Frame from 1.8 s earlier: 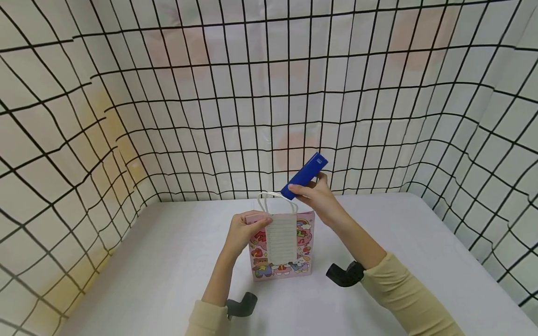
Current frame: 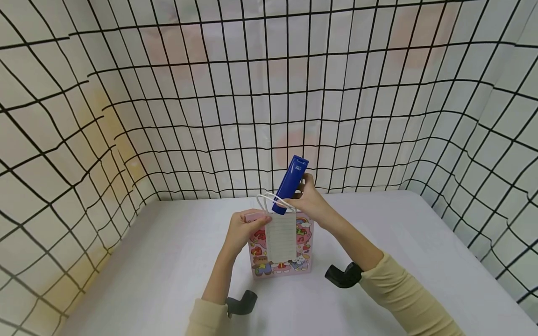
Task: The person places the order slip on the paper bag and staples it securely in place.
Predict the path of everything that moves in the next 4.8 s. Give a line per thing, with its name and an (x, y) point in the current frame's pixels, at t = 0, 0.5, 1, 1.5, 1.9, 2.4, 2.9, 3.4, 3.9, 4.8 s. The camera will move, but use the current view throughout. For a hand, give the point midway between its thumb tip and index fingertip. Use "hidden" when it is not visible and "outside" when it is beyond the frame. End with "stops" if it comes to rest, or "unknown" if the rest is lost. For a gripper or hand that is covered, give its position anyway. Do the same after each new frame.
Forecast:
blue stapler: (290, 185) (286, 187) (283, 190) (282, 191) (283, 193) (282, 194) (281, 193) (282, 191) (282, 195) (280, 196)
right hand: (294, 186) (289, 187) (287, 189) (286, 191) (285, 194) (283, 194) (283, 193) (285, 192) (282, 196) (282, 198)

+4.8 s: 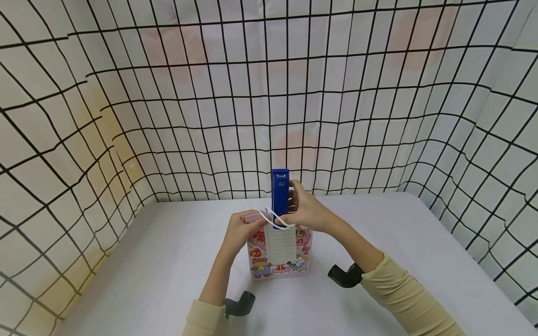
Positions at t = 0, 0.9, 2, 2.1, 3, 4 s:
left hand: (272, 219) (273, 219) (280, 216) stops

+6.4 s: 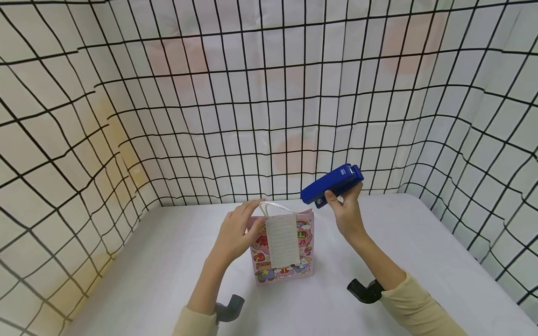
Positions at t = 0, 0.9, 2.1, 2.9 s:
blue stapler: (332, 185) (346, 209) (361, 242) (367, 266)
left hand: (268, 209) (252, 213) (239, 230) (234, 238)
right hand: (340, 181) (355, 199) (368, 243) (376, 271)

